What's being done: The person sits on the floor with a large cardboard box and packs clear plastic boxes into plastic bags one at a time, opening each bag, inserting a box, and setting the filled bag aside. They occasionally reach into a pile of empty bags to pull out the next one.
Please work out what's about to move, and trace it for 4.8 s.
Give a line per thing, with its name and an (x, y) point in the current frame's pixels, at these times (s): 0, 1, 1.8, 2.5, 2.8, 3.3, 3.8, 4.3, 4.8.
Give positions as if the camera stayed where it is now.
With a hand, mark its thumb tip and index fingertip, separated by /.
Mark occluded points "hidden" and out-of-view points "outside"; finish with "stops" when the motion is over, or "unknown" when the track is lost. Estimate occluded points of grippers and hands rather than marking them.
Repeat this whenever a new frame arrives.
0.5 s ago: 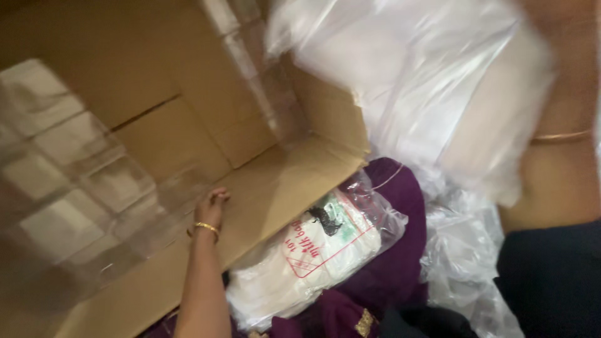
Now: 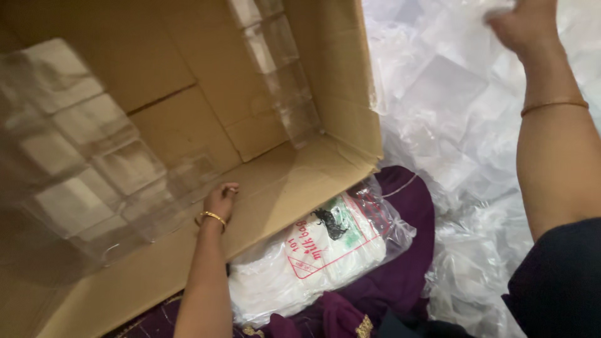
thin translucent white plastic bag: hidden hidden hidden hidden hidden hidden (255, 281) (204, 274) (194, 232)
left hand: (235, 183)/(238, 181) (220, 176)/(218, 168) (94, 238)/(63, 245) (154, 223)/(109, 222) (164, 212)/(133, 199) (166, 214)/(141, 200) (164, 198)/(142, 183) (130, 189)/(154, 169) (138, 213)/(177, 197)

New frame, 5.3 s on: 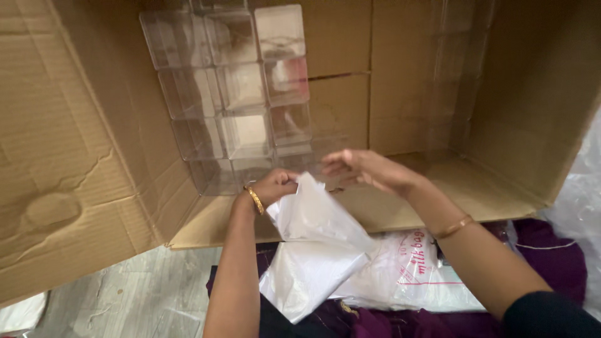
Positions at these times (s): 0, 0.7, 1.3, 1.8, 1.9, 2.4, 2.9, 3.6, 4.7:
thin translucent white plastic bag: (316, 218) (315, 223) (315, 217) (314, 214) (317, 211) (320, 215) (320, 216) (342, 196) (334, 88)
left hand: (302, 188)/(311, 185) (303, 196)/(313, 196) (304, 193)/(320, 186) (300, 193)/(320, 178) (304, 190)/(322, 174) (331, 181)/(330, 177) (327, 180)/(329, 175) (326, 271)/(332, 251) (307, 122)/(297, 78)
right hand: (342, 158)/(327, 163) (310, 207)/(324, 191) (320, 197)/(323, 169) (331, 198)/(331, 182) (337, 192)/(335, 186) (351, 175)/(340, 176) (341, 185)/(340, 186) (371, 163)/(367, 167) (380, 40)/(356, 44)

